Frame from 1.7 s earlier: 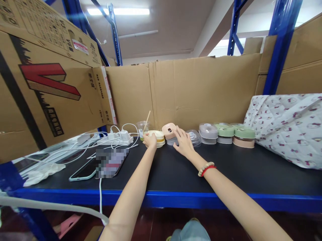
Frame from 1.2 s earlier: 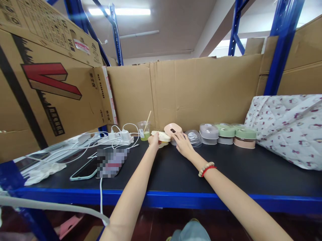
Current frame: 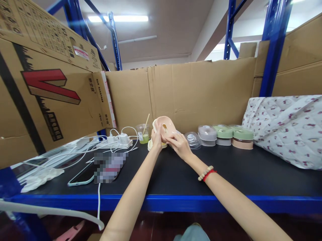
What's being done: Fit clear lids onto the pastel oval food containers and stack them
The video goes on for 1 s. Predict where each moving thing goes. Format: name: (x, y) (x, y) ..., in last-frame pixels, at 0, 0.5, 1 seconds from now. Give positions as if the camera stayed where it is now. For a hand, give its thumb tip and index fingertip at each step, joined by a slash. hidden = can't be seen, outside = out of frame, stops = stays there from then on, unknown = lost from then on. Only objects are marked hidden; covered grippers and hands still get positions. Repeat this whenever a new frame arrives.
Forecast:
left hand: (160, 124)/(160, 127) (163, 124)/(164, 128) (166, 125)/(165, 129)
right hand: (167, 141)/(162, 139) (175, 132)/(177, 129) (172, 134)/(174, 134)

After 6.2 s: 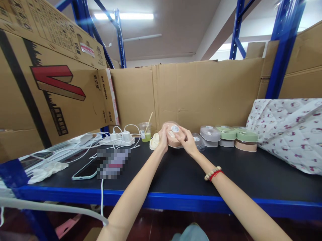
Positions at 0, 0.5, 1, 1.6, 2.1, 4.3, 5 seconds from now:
pink oval container: (173, 135) (175, 132) (181, 128) (244, 125) (252, 130) (246, 127) (246, 127)
lavender oval container: hidden hidden (178, 137) (178, 137) (178, 137) (170, 133) (179, 134)
clear oval lid: (174, 131) (176, 128) (183, 124) (243, 120) (252, 125) (246, 122) (246, 122)
right hand: (174, 136)/(177, 127) (182, 130)/(184, 128) (190, 126)/(188, 129) (245, 126)/(260, 133) (242, 135)/(262, 135) (175, 143)/(169, 141) (179, 134)/(179, 136)

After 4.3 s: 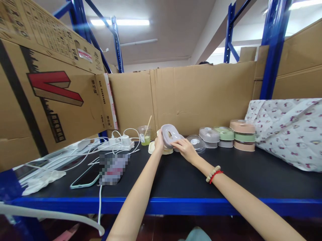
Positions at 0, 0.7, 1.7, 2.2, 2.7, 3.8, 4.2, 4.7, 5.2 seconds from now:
lavender oval container: (171, 136) (179, 136) (177, 138) (176, 139) (179, 140) (179, 139) (192, 123) (224, 128) (227, 126)
clear oval lid: (195, 142) (195, 142) (192, 141) (186, 132) (179, 136) (179, 137) (192, 121) (224, 124) (227, 123)
right hand: (176, 145)/(169, 144) (179, 136)/(179, 139) (190, 151)/(190, 141) (184, 137)/(184, 130) (180, 139)/(178, 134) (178, 139)/(179, 137) (191, 128)/(196, 126) (223, 125)/(234, 129) (221, 134)/(226, 130)

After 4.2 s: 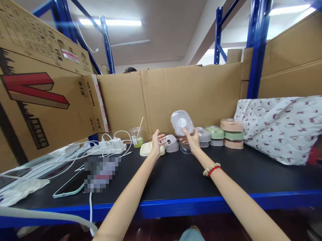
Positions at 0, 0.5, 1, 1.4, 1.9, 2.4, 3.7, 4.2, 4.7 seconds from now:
lavender oval container: (182, 124) (214, 127) stops
lavender oval container: (171, 141) (171, 141) (171, 141) (171, 141) (169, 142) (162, 139) (163, 141) (168, 142) (168, 141)
cream oval insert: (148, 148) (148, 148) (148, 148) (154, 148) (157, 145) hidden hidden hidden hidden
clear oval lid: (182, 122) (214, 123) stops
clear oval lid: (186, 145) (186, 145) (186, 145) (186, 145) (186, 145) (186, 145) (184, 143) (170, 139) (169, 138)
left hand: (157, 131)/(160, 132) (157, 134)/(161, 133) (159, 135)/(160, 135) (154, 147)/(153, 145) (151, 144)/(150, 140) (158, 130)/(161, 135) (157, 138)/(159, 139) unknown
right hand: (182, 129)/(187, 127) (213, 124)/(224, 128) (211, 133)/(216, 129) (181, 140)/(177, 134) (175, 149)/(169, 146) (165, 149)/(160, 147) (178, 150)/(181, 142) (169, 144)/(169, 136) (168, 144)/(168, 136)

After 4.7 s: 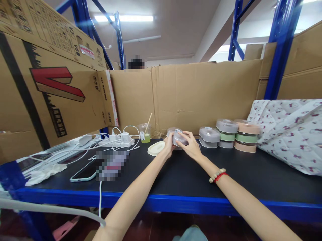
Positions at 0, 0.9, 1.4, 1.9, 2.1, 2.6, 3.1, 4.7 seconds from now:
clear oval lid: (178, 135) (178, 137) (178, 137) (178, 137) (175, 135) (173, 131) (176, 133) (174, 131)
left hand: (174, 132)/(174, 135) (174, 132)/(169, 130) (168, 130)/(168, 132) (169, 131)/(168, 132) (165, 131)/(169, 130) (161, 129)/(171, 128) (164, 131)/(171, 131) (161, 129)/(168, 128)
right hand: (175, 142)/(176, 133) (180, 138)/(181, 133) (174, 147)/(175, 134) (174, 148)/(175, 135) (176, 149)/(177, 131) (182, 140)/(170, 138) (176, 144)/(175, 134) (185, 141)/(173, 134)

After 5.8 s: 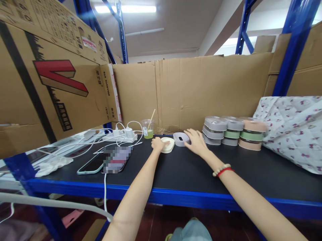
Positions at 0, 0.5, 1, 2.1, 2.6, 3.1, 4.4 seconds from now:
lavender oval container: (181, 139) (181, 141) (174, 137) (183, 145) stops
clear oval lid: hidden (199, 141) (199, 141) (196, 139) (184, 141) stops
left hand: (169, 145)/(161, 140) (166, 141)/(161, 139) (173, 131)/(172, 133) (175, 139)/(178, 140) unknown
right hand: (184, 142)/(183, 132) (182, 148)/(178, 143) (175, 141)/(172, 136) (190, 140)/(190, 136) (180, 142)/(180, 138) (178, 144)/(180, 136) (178, 149)/(179, 137)

